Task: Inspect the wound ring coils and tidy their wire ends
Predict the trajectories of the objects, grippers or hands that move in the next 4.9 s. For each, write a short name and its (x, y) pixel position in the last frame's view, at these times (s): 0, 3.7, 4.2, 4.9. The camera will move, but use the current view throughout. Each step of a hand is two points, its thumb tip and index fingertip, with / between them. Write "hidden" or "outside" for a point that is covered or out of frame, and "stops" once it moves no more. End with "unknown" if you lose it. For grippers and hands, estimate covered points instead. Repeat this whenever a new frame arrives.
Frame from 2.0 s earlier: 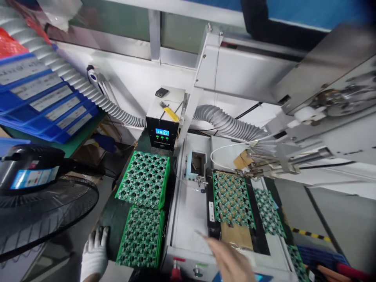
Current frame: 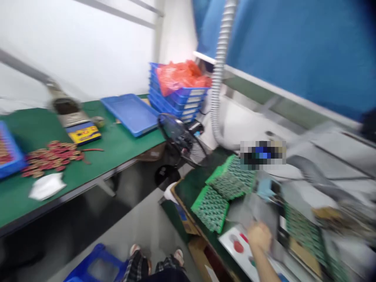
white cloth: (47, 186) hidden (45, 180) outside

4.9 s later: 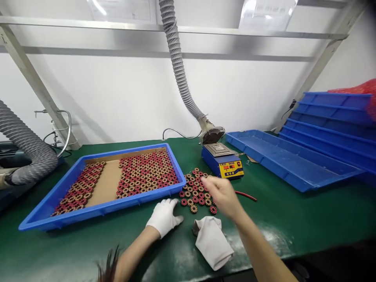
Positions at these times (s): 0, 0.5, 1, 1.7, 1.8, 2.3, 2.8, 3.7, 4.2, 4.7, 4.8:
red wound ring coil: hidden hidden (173, 189) (157, 160) (157, 162) (158, 165) (156, 163) stops
left hand: (183, 218)/(179, 202) (185, 206)/(188, 200) (178, 190)/(178, 185) (165, 161)/(166, 160) (166, 167)/(165, 165) (163, 162)/(165, 164) (162, 160)/(163, 164) (153, 157)/(159, 161) stops
right hand: (202, 179)/(217, 197) (215, 162)/(213, 177) (168, 151)/(172, 162) (160, 156)/(153, 155) (158, 157)/(154, 162) (159, 158)/(155, 162) (160, 156)/(159, 164) (157, 156)/(158, 165) (154, 157)/(157, 168) (153, 154)/(158, 166) (154, 154)/(157, 166)

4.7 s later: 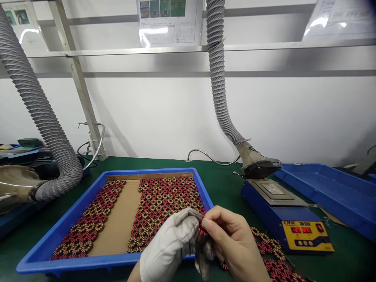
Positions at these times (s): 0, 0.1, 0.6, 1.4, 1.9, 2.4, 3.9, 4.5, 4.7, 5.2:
left hand: (198, 218)/(204, 224) (198, 218)/(206, 223) (199, 216)/(204, 233) (194, 216)/(200, 223) (197, 214)/(201, 225) (198, 216)/(201, 221) (226, 257)/(208, 230) (200, 220)/(204, 224) (198, 219)/(204, 221) (202, 222)/(207, 231)
right hand: (202, 216)/(203, 233) (202, 214)/(201, 231) (203, 219)/(203, 238) (202, 217)/(198, 227) (203, 217)/(205, 238) (211, 219)/(205, 223) (203, 230)/(204, 241) (206, 220)/(207, 236) (207, 221)/(208, 237) (211, 221)/(210, 239)

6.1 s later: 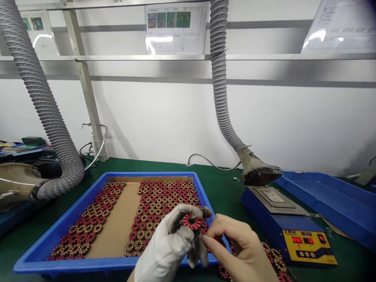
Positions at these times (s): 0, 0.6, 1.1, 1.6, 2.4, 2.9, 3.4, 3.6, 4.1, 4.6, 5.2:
red wound ring coil: (192, 222) (209, 249) (207, 239) (207, 236) (207, 232) (198, 230) (213, 253) (210, 248) (208, 245) (197, 246) (195, 242)
left hand: (193, 230)/(203, 220) (214, 271)/(209, 244) (219, 249)/(208, 235) (205, 228)/(205, 233) (203, 223)/(204, 228) (201, 231)/(206, 228) (226, 265)/(215, 256) (225, 262)/(212, 251) (215, 248)/(209, 249) (194, 243)/(204, 249) (194, 240)/(201, 246)
right hand: (204, 232)/(212, 252) (234, 217)/(230, 234) (208, 232)/(211, 249) (212, 230)/(208, 245) (213, 221)/(209, 234) (209, 237)/(218, 257) (228, 224)/(224, 243) (224, 244)/(209, 239) (211, 247)/(211, 251) (231, 226)/(229, 244) (219, 228)/(215, 236)

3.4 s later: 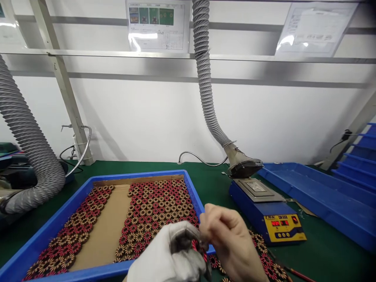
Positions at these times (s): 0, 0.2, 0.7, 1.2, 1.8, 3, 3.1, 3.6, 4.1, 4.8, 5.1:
red wound ring coil: (199, 246) (196, 241) (194, 238) (184, 241) (182, 238) (180, 237) (178, 237) (179, 236) (181, 239) (177, 234) (178, 240)
left hand: (210, 255)/(201, 248) (209, 253)/(199, 243) (200, 240)/(196, 243) (182, 238)/(191, 243) (181, 236)/(188, 240) (173, 236)/(183, 240) (174, 237)/(184, 241) (177, 240)/(186, 243) (175, 236)/(185, 241) (175, 237)/(184, 238) (174, 238)/(185, 244)
right hand: (212, 217)/(208, 235) (208, 236)/(195, 233) (196, 241)/(196, 244) (214, 218)/(212, 235) (204, 222)/(200, 229) (197, 232)/(192, 230) (193, 232)/(184, 227) (206, 220)/(209, 247) (194, 233)/(189, 235) (200, 218)/(206, 248) (193, 242)/(186, 243)

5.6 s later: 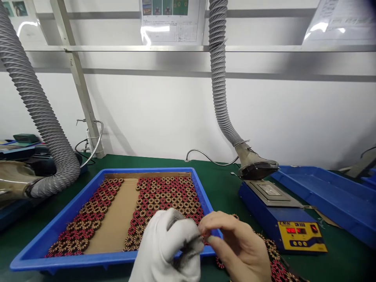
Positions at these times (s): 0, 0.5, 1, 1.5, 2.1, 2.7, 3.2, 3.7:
red wound ring coil: (192, 241) (186, 232) (190, 236) (185, 228) (190, 231) (194, 236) (188, 233) (180, 215)
left hand: (184, 235)/(195, 241) (187, 233)/(195, 236) (186, 230)/(196, 238) (186, 233)/(196, 232) (192, 236)/(199, 232) (190, 235)/(200, 244) (188, 231)/(198, 236) (188, 210)/(193, 208)
right hand: (208, 231)/(205, 237) (205, 230)/(205, 247) (202, 235)/(200, 233) (214, 217)/(215, 243) (204, 217)/(213, 244) (206, 238)/(204, 238) (221, 212)/(220, 221) (190, 220)/(188, 203)

